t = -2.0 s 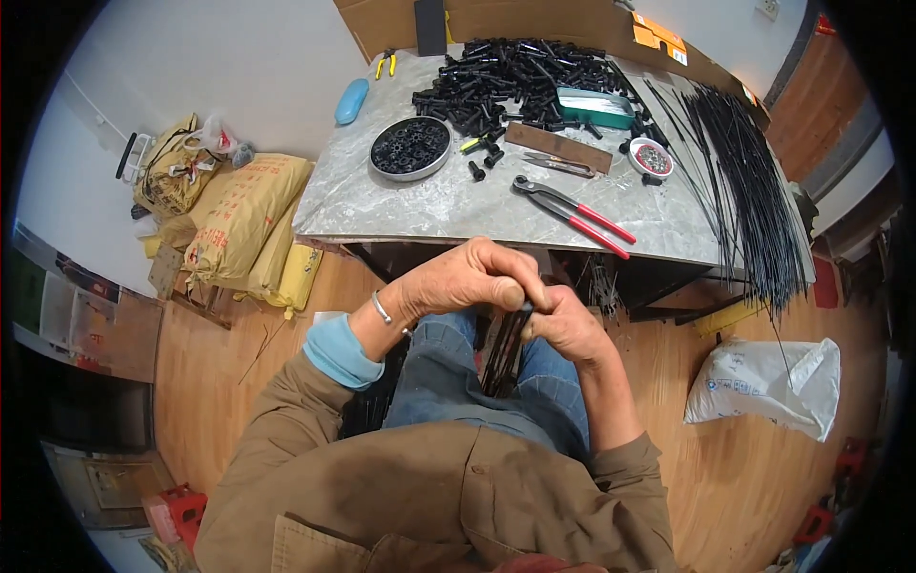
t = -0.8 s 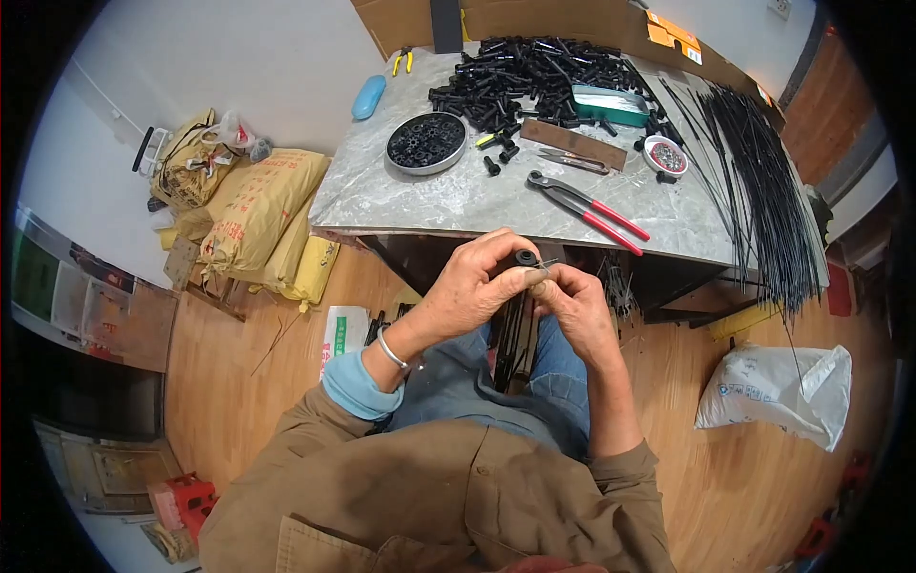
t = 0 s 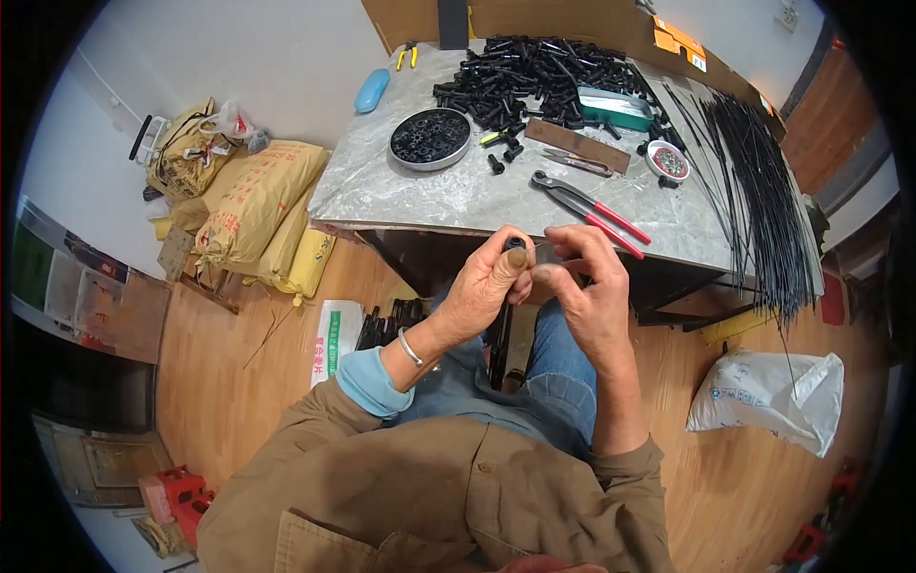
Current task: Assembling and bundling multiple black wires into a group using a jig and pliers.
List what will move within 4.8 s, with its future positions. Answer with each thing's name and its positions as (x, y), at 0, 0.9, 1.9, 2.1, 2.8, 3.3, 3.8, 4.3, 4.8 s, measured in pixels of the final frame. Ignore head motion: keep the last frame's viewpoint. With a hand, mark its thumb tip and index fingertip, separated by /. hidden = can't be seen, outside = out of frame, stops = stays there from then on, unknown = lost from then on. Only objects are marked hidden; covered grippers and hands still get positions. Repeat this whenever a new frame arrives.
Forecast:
red-handled pliers: (587, 212) (587, 212) (576, 270) (575, 269) (557, 287) (543, 330) (545, 330) (533, 343) (545, 349)
black rib bundle with plastic hub: (501, 322) (508, 324) (474, 326) (473, 330) (464, 335) (462, 340) (462, 343) (461, 341) (479, 339)
left hand: (519, 251)/(530, 265) (529, 257)/(536, 270) (478, 214)/(520, 256) (482, 218)/(522, 255) (484, 227)/(517, 265) (481, 234)/(514, 279) (482, 238)/(517, 285) (480, 244)/(516, 297) (493, 248)/(519, 309)
right hand: (550, 261)/(559, 242) (556, 240)/(553, 253) (612, 285)/(623, 271) (622, 285)/(627, 269) (586, 322)/(580, 310) (566, 357)/(560, 363) (550, 352)/(548, 348) (545, 356)/(542, 381) (544, 360)/(559, 386)

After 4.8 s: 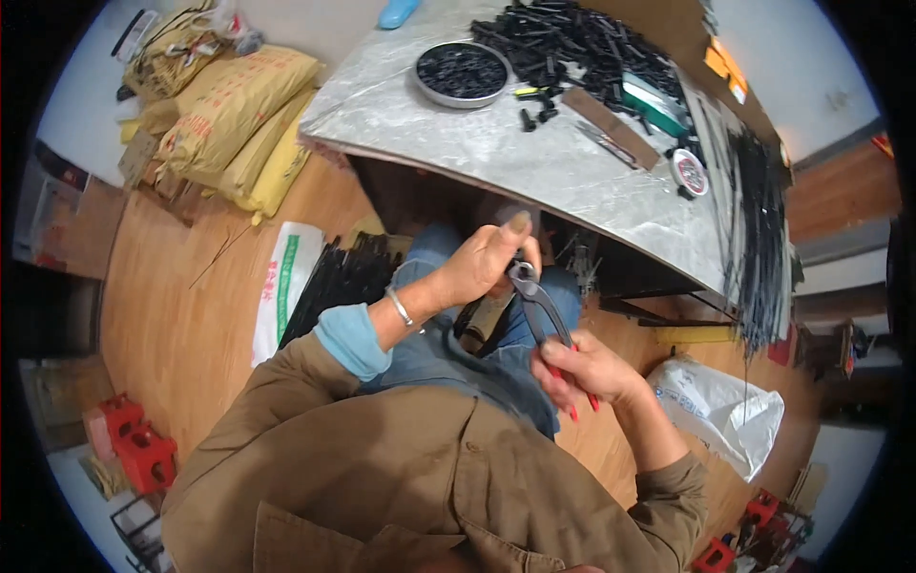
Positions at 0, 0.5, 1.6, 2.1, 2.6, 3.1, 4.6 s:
red-handled pliers: (550, 332) (588, 285) (683, 163) (697, 159) (704, 160) (628, 210) (553, 244)
black rib bundle with plastic hub: (479, 308) (469, 291) (490, 274) (492, 280) (494, 286) (497, 282) (469, 304)
left hand: (519, 213)/(523, 282) (506, 186)/(523, 247) (512, 187)/(527, 250) unknown
right hand: (541, 341)/(548, 369) (585, 300)/(572, 295) (687, 170)/(694, 170) (696, 168)/(703, 173) (699, 168)/(703, 178) (603, 202)/(594, 214) (517, 251)/(519, 219)

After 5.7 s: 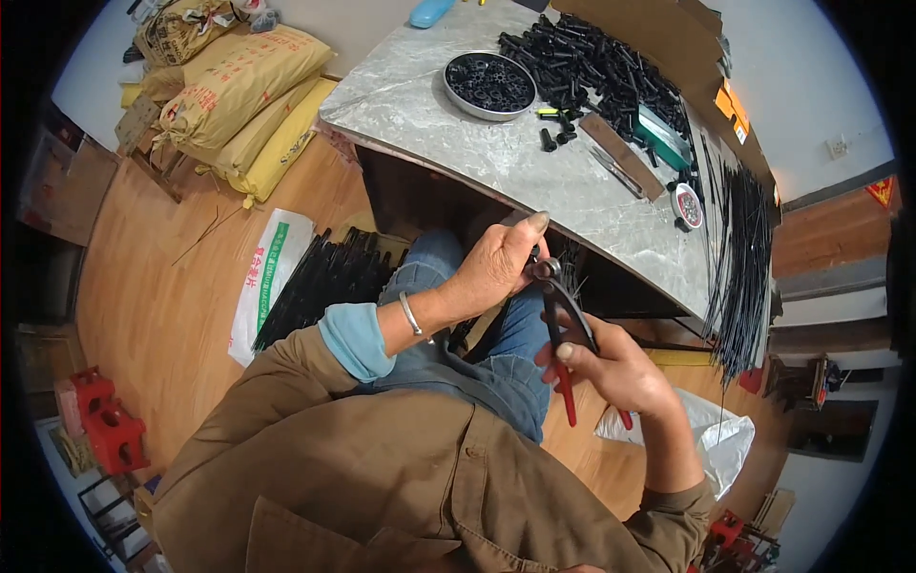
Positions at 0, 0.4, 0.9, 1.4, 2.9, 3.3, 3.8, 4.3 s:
red-handled pliers: (572, 337) (581, 344) (638, 239) (650, 249) stops
black rib bundle with plastic hub: (478, 318) (483, 333) (334, 121) (321, 276) hidden hidden hidden hidden
bunch of hinged black wire ribs: hidden hidden (712, 232) (712, 232) (827, 282) (865, 272) (832, 273) (740, 286)
left hand: (539, 216)/(538, 270) (551, 236)/(542, 279) outside (317, 249)/(308, 246) (430, 250)/(430, 247) (503, 264)/(508, 263) (620, 310)/(607, 328) (630, 203)/(636, 221)
right hand: (561, 342)/(548, 319) (562, 353)/(553, 348) (622, 243)/(646, 242) (699, 248)/(722, 245) (844, 279)/(836, 282) (880, 269)/(873, 260) (842, 276)/(835, 276) (750, 276)/(743, 282)

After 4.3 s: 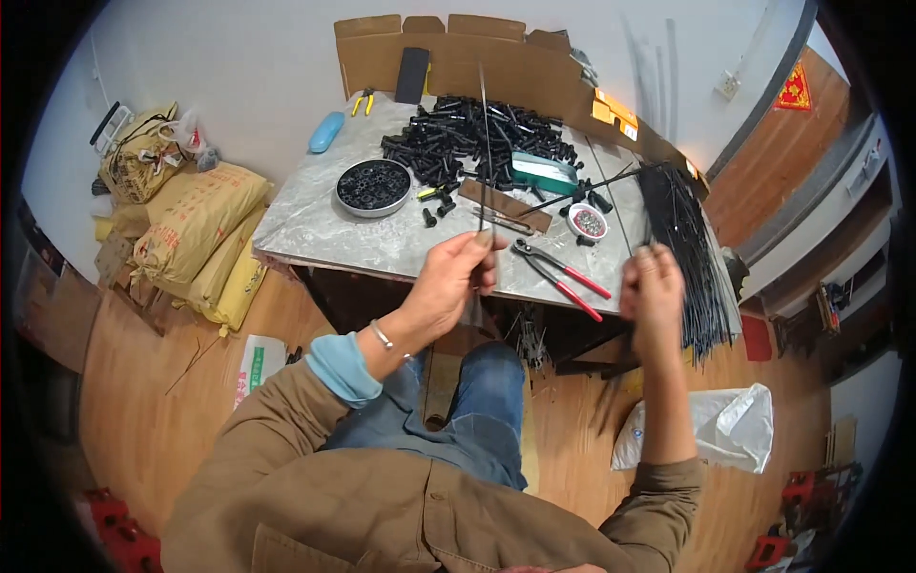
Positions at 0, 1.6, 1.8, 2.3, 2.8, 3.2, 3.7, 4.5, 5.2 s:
red-handled pliers: (557, 275) (557, 275) (557, 275) (557, 275) (557, 275) (557, 275) (564, 272) (594, 268) (594, 268)
bunch of hinged black wire ribs: (647, 265) (582, 55) (528, 116) (534, 146) (549, 152) (560, 169) (532, 157) (487, 214) (520, 225)
single black wire rib: (613, 205) (613, 205) (613, 205) (628, 219) (653, 207) (608, 236) hidden hidden hidden
left hand: (489, 240)/(507, 253) (622, 70)/(618, 91) (560, 90)/(563, 106) (563, 131)/(569, 122) (577, 150)/(581, 147) (590, 143)/(592, 159) (561, 140)/(567, 139) (495, 240)/(514, 249) (485, 250)/(481, 237)
right hand: (645, 250)/(642, 259) (542, 155)/(532, 167) (500, 190)/(491, 196) (627, 252)/(637, 259) (653, 246)/(650, 257) (588, 297)/(592, 304) (577, 284)/(584, 270) (525, 210)/(514, 185) (529, 168)/(514, 169)

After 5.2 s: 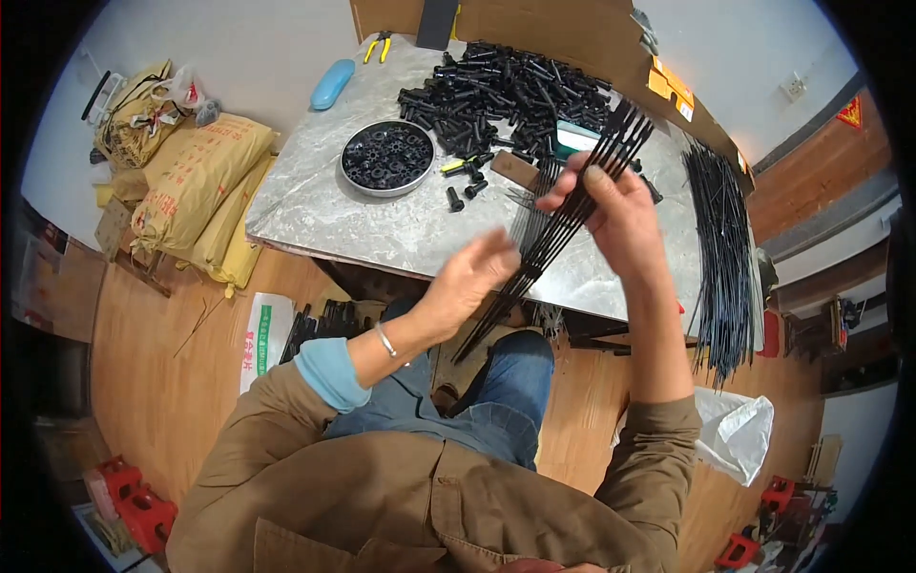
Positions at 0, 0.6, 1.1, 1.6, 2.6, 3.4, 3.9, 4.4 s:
bunch of hinged black wire ribs: (561, 226) (539, 253) (540, 246) (538, 257) (543, 265) (552, 270) (553, 266) (562, 266)
thin silver tie wire: hidden hidden (583, 147) (601, 102) (623, 216) (635, 218) (624, 217) (628, 218)
left hand: (518, 259)/(511, 231) (593, 222)/(600, 221) (584, 227)/(596, 219) (584, 224)/(597, 219) (589, 226)/(603, 220) (604, 245)/(619, 237) (596, 254)/(607, 239) (596, 254)/(602, 245)
right hand: (586, 166)/(565, 161) (585, 189)/(572, 178) (587, 147)/(590, 142) (612, 100)/(609, 103) (646, 236)/(640, 221) (652, 230)/(657, 219) (631, 226)/(640, 214) (616, 215)/(629, 197)

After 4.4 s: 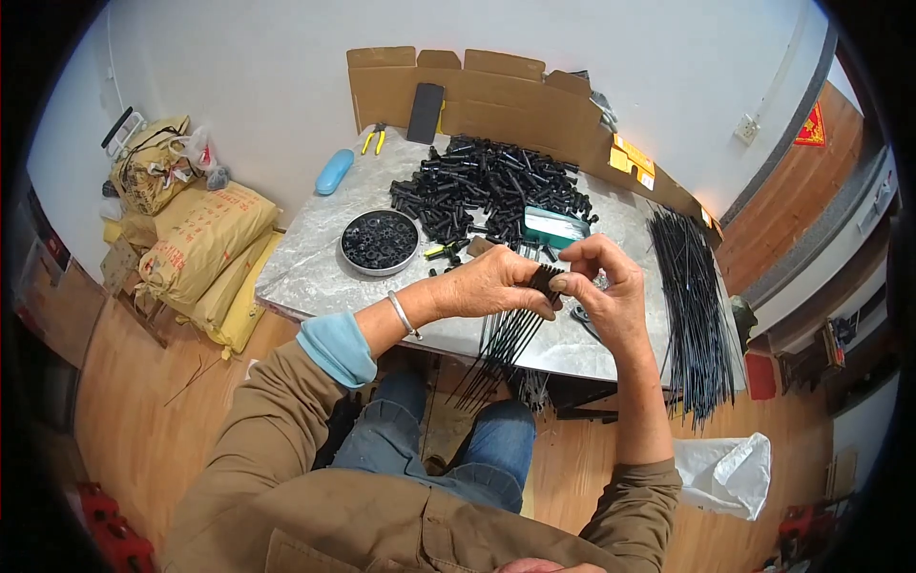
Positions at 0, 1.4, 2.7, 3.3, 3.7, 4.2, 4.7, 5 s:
bunch of hinged black wire ribs: (515, 324) hidden (498, 334) (495, 332) (493, 333) stops
thin silver tie wire: (564, 278) hidden (552, 342) (536, 348) (523, 347) (507, 344) (490, 342) (490, 342)
thin silver tie wire: hidden (555, 222) (526, 260) (531, 260) (528, 259) (540, 251) (524, 261) (521, 260)
right hand: (554, 277)/(563, 261) (555, 224)/(561, 223) (537, 264)/(537, 260) (532, 263)/(535, 252) (535, 263)/(537, 254) (543, 253)/(544, 252) (537, 265)/(535, 261) (534, 264)/(531, 260)

